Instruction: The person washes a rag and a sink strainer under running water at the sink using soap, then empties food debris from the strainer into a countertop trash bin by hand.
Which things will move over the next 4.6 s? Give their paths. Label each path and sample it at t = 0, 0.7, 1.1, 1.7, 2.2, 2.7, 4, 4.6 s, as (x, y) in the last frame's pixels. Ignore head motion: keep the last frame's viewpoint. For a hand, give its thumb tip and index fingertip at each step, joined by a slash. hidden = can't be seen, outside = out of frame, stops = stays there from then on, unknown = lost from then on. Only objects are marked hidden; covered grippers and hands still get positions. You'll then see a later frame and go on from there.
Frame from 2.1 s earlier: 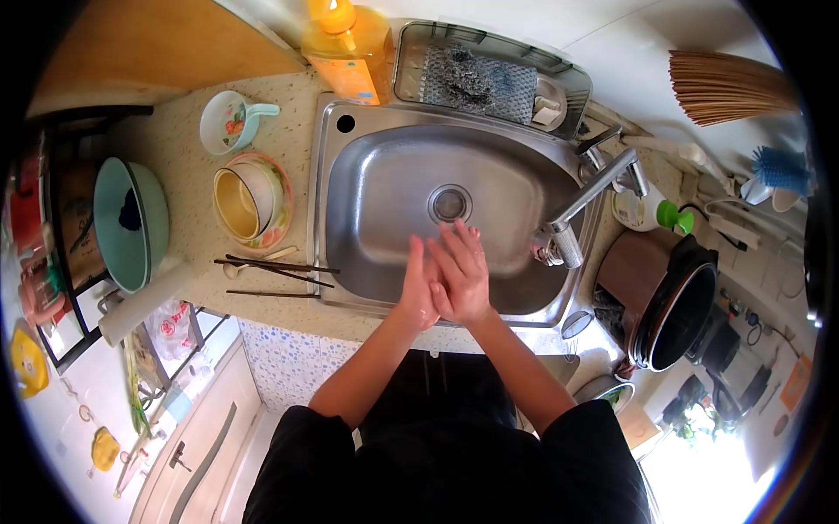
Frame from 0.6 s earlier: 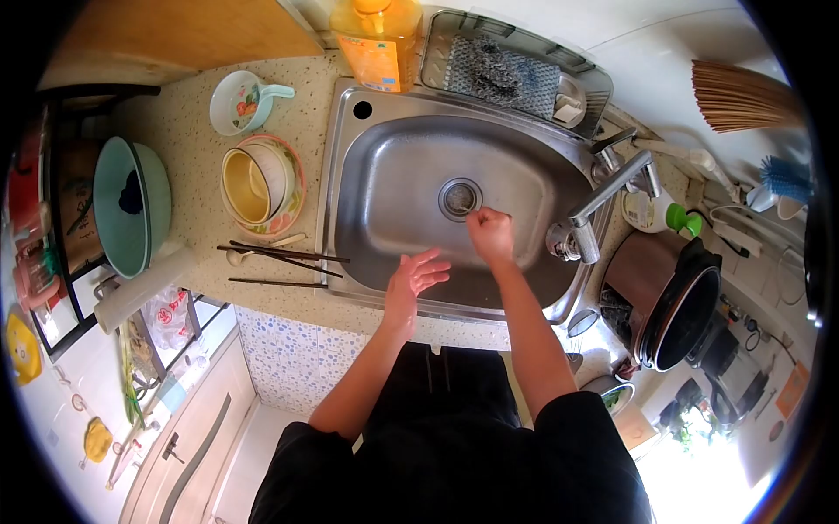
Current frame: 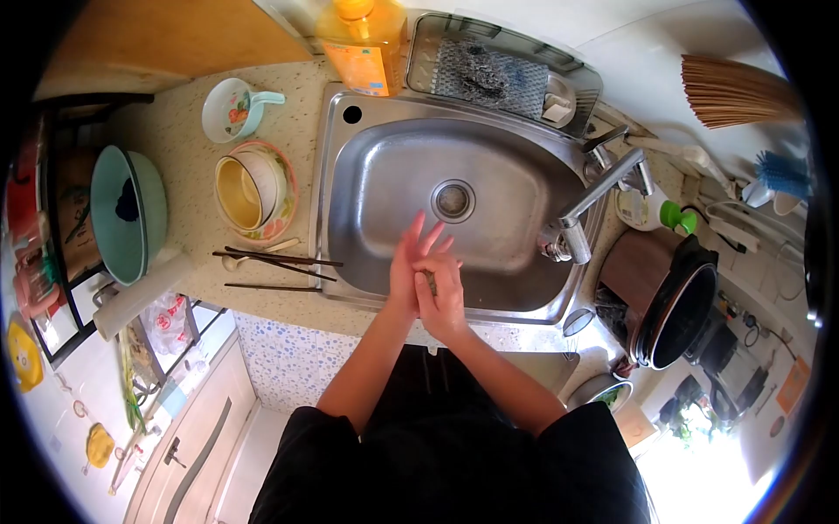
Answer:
green dish rag: (430, 280) hidden hidden (449, 242) (459, 242) (419, 273) (445, 252) (437, 289)
left hand: (408, 233)/(425, 213) (429, 221)/(436, 251) (421, 208)/(427, 235) (472, 258)/(462, 217) (384, 248)/(402, 268) (337, 265)/(366, 265) (388, 301)/(374, 295) (328, 263)/(345, 284)
right hand: (420, 278)/(420, 262) (461, 249)/(475, 220) (461, 270)/(467, 247) (477, 283)/(486, 259) (524, 283)/(526, 263) (475, 319)/(471, 289) (516, 307)/(532, 279) (540, 334)/(545, 310)

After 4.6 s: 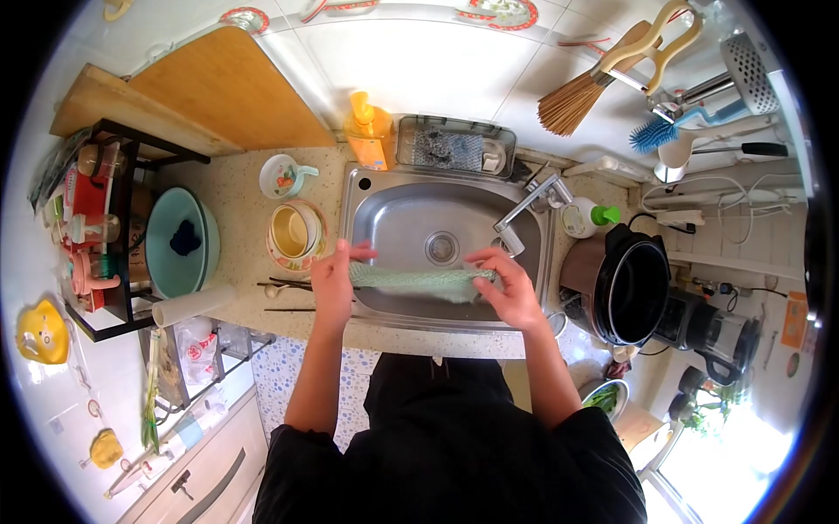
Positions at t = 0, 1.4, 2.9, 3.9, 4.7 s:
green dish rag: (422, 280) (470, 210) (485, 169) stops
metal sink strainer basket: (440, 248) hidden (438, 244) (440, 248) (452, 261)
left hand: (357, 247)/(365, 262) (462, 217)/(449, 189) (406, 277)/(403, 267) (405, 287)/(405, 279) (404, 293)/(406, 286)
right hand: (477, 278)/(476, 262) (488, 200)/(492, 191) (440, 271)/(441, 262) (435, 263)/(440, 261) (458, 286)/(458, 285)

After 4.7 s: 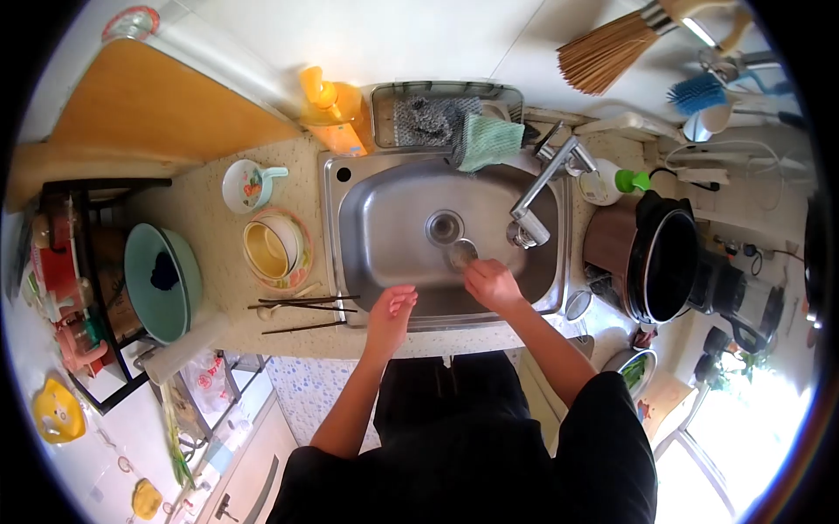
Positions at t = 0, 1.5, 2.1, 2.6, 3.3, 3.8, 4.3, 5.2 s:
metal sink strainer basket: (461, 254) (667, 453) (683, 437) (680, 429) (666, 439) (664, 432) (681, 429) (680, 430)
left hand: (411, 298)/(411, 289) (678, 427)/(683, 430) (695, 420)/(687, 431) (674, 438)/(685, 421) (659, 444)/(672, 433) (657, 439)/(669, 425) (676, 439)/(682, 422) (670, 432)/(693, 418)
right hand: (471, 280)/(471, 279) (649, 478)/(657, 477) (677, 452)/(678, 451) (668, 434)/(669, 429) (660, 446)/(665, 443) (660, 445)/(665, 442) (661, 447)/(666, 444) (673, 441)/(678, 439)

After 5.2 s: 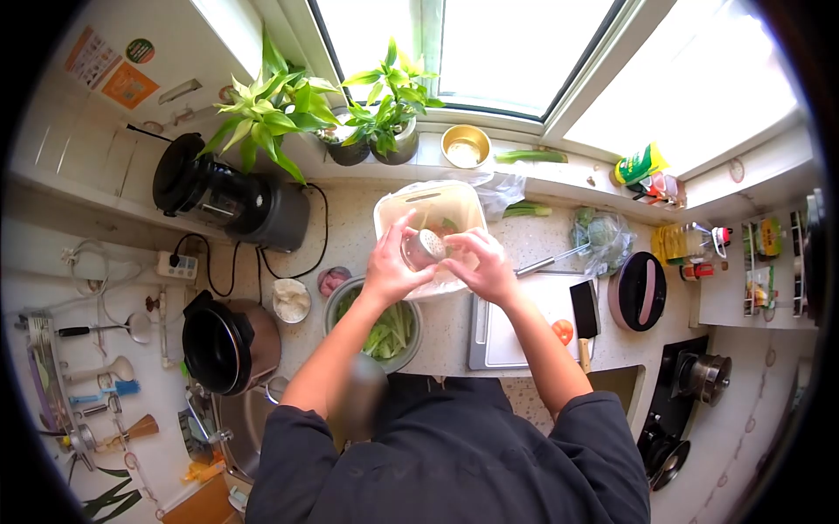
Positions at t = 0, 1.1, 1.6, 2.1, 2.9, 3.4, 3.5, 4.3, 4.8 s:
metal sink strainer basket: (423, 249) (427, 246) (439, 236) (432, 243) (424, 237) (426, 232) (427, 234) (428, 237) (432, 227)
left hand: (432, 267)/(410, 211) (439, 263)/(429, 210) (432, 263)/(430, 253) (425, 265)/(426, 258) (412, 243)/(420, 238) (401, 227)/(415, 223) (402, 228)/(414, 225) (410, 235)/(422, 229) (410, 232)/(425, 223)
right hand: (448, 261)/(450, 244) (433, 262)/(429, 227) (433, 251)/(440, 222) (448, 228)/(445, 220) (463, 233)/(461, 233) (441, 242)/(444, 224) (450, 233)/(448, 223) (452, 238)/(452, 232) (441, 243)/(449, 217)

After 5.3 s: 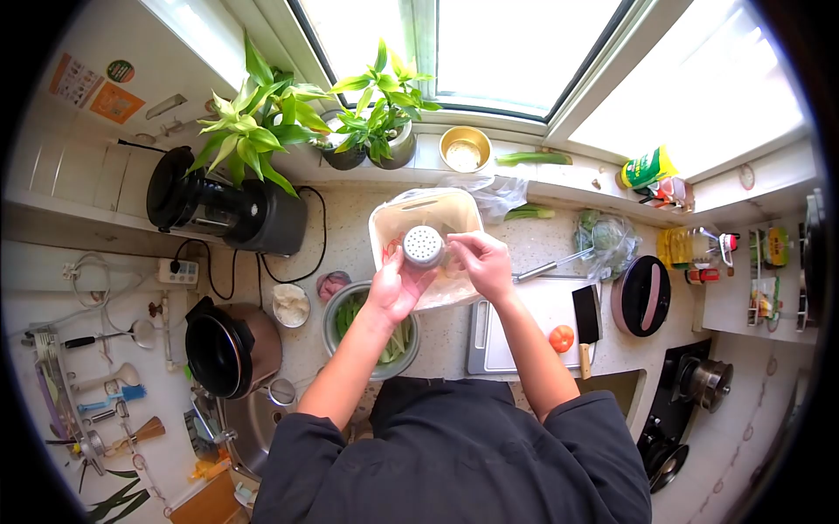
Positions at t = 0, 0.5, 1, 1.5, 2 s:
left hand: (399, 246)/(415, 235) (397, 241)/(417, 236) (392, 245)/(414, 238) (388, 241)/(408, 237) (404, 247)/(420, 252)
right hand: (454, 244)/(450, 237) (446, 245)/(448, 236) (442, 261)/(440, 237) (454, 253)/(448, 242) (457, 257)/(447, 242)

